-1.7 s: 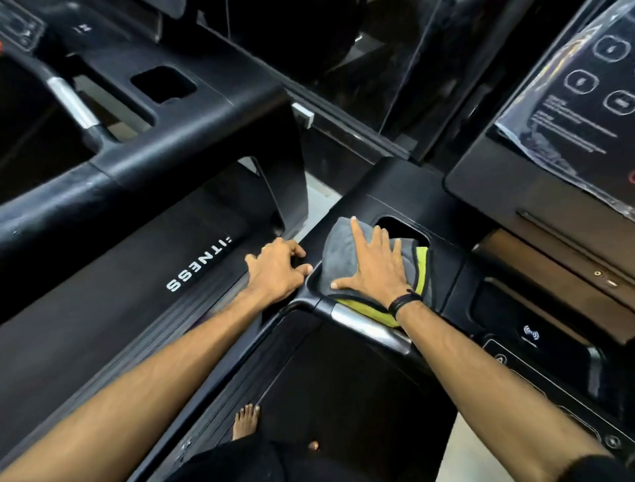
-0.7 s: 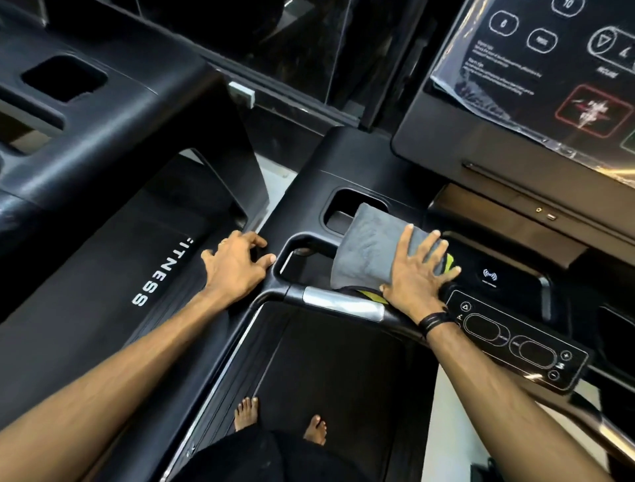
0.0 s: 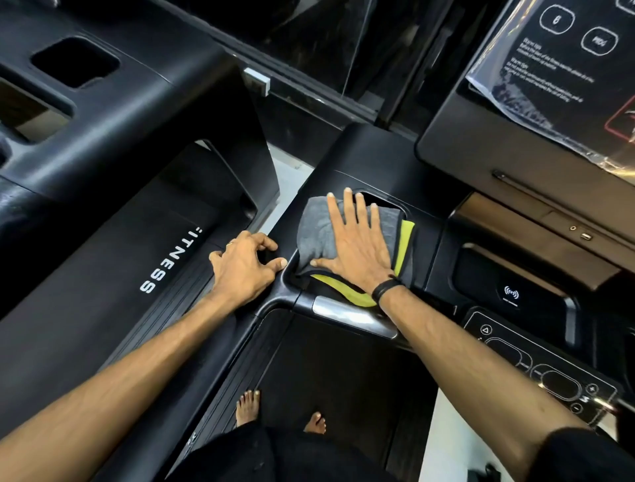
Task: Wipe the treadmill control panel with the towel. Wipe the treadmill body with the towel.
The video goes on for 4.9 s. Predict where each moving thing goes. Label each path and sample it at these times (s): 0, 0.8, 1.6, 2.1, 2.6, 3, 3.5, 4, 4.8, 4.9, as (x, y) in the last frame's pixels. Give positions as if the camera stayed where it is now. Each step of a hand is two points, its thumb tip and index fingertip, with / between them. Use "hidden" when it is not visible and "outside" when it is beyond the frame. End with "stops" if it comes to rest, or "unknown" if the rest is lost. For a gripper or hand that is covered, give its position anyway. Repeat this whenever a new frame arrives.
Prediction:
grey and yellow towel: (354, 248) (411, 274) (421, 231) (378, 166) (320, 175) (277, 233) (259, 293) (239, 300) (230, 322) (240, 310)
left hand: (284, 257)/(275, 247) (287, 259)/(277, 241) (288, 266)/(289, 223) (288, 264)/(290, 218) (288, 257)/(258, 217) (223, 253)/(206, 244) (153, 333)/(146, 330) (114, 351)/(111, 353) (109, 397)/(109, 396) (101, 410)/(104, 413)
right hand: (308, 261)/(335, 195) (407, 279)/(399, 243) (393, 202)/(408, 179) (360, 142)/(369, 125) (271, 197)/(285, 189) (222, 261)/(245, 251) (192, 314)/(210, 302) (184, 321)/(203, 307) (168, 361)/(188, 337) (177, 343)/(195, 321)

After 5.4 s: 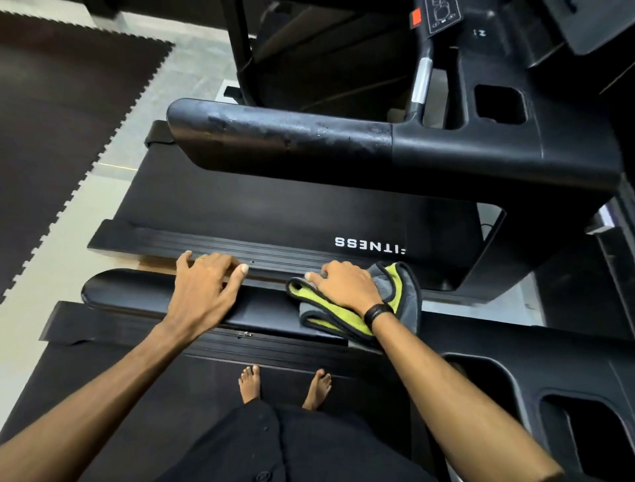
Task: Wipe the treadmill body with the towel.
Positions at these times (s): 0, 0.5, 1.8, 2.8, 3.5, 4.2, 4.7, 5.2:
grey and yellow towel: (357, 302) (371, 300) (329, 311) (386, 297) (399, 296) (382, 295) (361, 308) (293, 285)
left hand: (245, 262)/(240, 271) (239, 256)/(233, 275) (239, 256)/(236, 273) (237, 253)/(231, 276) (240, 252)/(231, 278) (241, 253)/(232, 276) (181, 246)/(184, 254) (166, 244)/(167, 258)
right hand: (308, 274)/(328, 288) (312, 278)/(334, 284) (301, 300)/(330, 290) (345, 286)/(371, 287) (366, 287)/(390, 287) (347, 286)/(371, 284) (341, 295)/(361, 296) (266, 274)/(292, 279)

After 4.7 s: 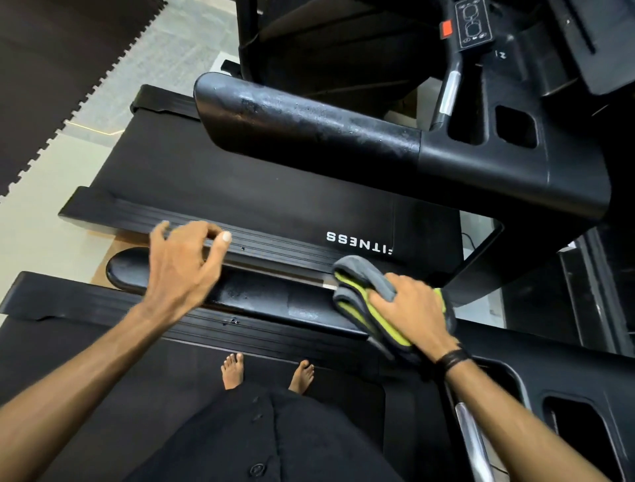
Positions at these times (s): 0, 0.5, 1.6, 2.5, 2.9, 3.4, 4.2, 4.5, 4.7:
grey and yellow towel: (389, 308) (320, 280) (360, 290) (344, 282) (302, 273) (258, 279) (233, 268) (291, 279) (276, 266)
left hand: (224, 232)/(221, 240) (206, 228)/(199, 242) (198, 225)/(191, 249) (174, 216)/(173, 236) (174, 215)/(174, 240) (170, 219)/(173, 236) (155, 213)/(156, 235) (150, 209)/(152, 232) (148, 208)/(149, 232)
right hand: (372, 294)/(386, 296) (296, 267)/(316, 273) (332, 272)/(355, 277) (318, 273)/(340, 275) (271, 260)/(292, 260) (229, 263)/(258, 269) (205, 250)/(233, 264) (260, 259)/(286, 270) (235, 252)/(268, 256)

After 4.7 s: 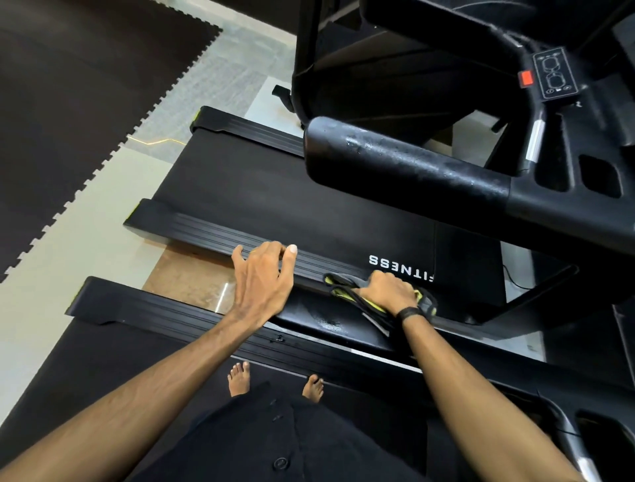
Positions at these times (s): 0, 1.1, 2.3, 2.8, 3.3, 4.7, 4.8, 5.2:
grey and yellow towel: (377, 300) (333, 296) (342, 287) (330, 302) (289, 281) (312, 281) (310, 289) (397, 308)
left hand: (288, 245)/(286, 266) (270, 238)/(274, 258) (229, 234)/(236, 250) (220, 230)/(233, 246) (220, 239)/(230, 259) (252, 247)/(258, 257) (252, 245)/(259, 254) (253, 242)/(263, 251)
right hand: (340, 285)/(365, 288) (310, 277)/(328, 286) (315, 276)/(336, 279) (310, 289)/(332, 297) (256, 266)/(277, 275) (290, 269)/(305, 281) (295, 280)/(311, 291) (371, 293)/(389, 302)

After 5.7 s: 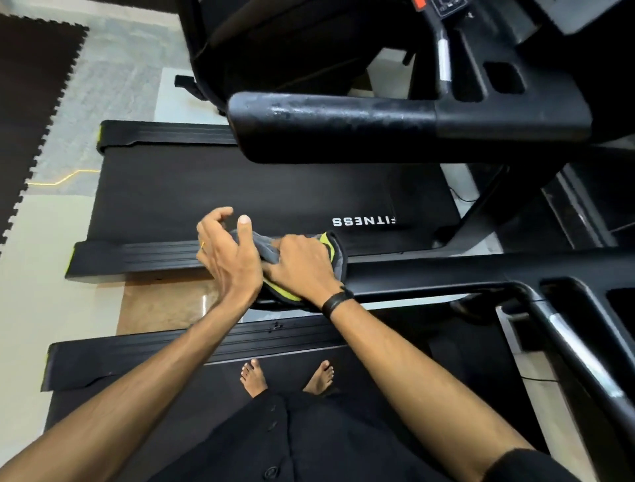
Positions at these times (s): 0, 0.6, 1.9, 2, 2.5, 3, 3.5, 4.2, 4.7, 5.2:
grey and yellow towel: (294, 264) (418, 262) (294, 263) (269, 265) (301, 284) (399, 278) (396, 275) (345, 265) (287, 307) (274, 328)
left hand: (241, 220)/(232, 212) (358, 232)/(354, 222) (203, 228)/(201, 221) (199, 232)/(197, 226) (237, 245)/(239, 244) (300, 255)/(305, 245) (310, 284)/(327, 273) (283, 271)/(322, 267) (297, 242)/(300, 262) (291, 265)/(295, 285)
right hand: (256, 257)/(277, 258) (398, 249)/(415, 257) (260, 251)/(282, 248) (238, 253)/(262, 256) (285, 278)/(305, 283) (392, 261)/(403, 270) (394, 254)/(407, 267) (336, 259)/(358, 265) (278, 316)/(293, 320) (276, 329)/(281, 323)

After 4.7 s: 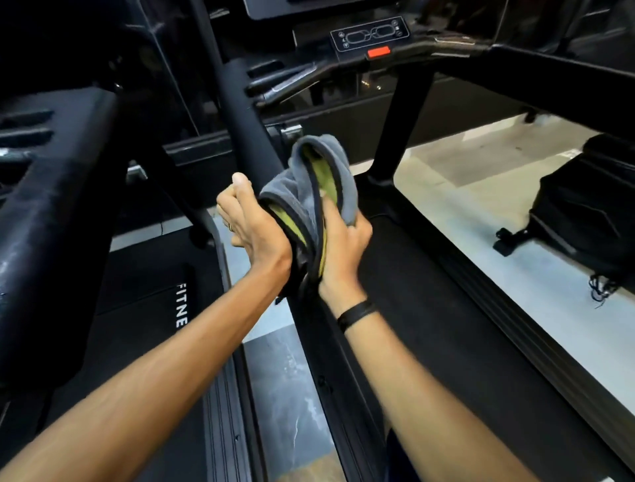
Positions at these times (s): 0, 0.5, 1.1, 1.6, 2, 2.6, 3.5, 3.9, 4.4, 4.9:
grey and yellow towel: (310, 204) (332, 249) (335, 230) (327, 207) (333, 237) (300, 202) (287, 196) (300, 171) (276, 151) (290, 157)
left hand: (236, 180)/(258, 189) (266, 174)/(286, 189) (272, 180)/(287, 192) (279, 186)/(290, 193) (283, 183)/(291, 193) (311, 159)/(295, 146) (282, 165)/(269, 166) (280, 163)/(276, 156) (257, 110)/(261, 122) (262, 110)/(256, 128)
right hand: (321, 201)/(321, 202) (333, 242)/(325, 245) (334, 224)/(325, 233) (333, 208)/(331, 213) (328, 227)/(330, 236) (295, 197)/(292, 206) (289, 186)/(286, 197) (292, 155)/(292, 189) (275, 138)/(277, 159) (284, 146)/(286, 161)

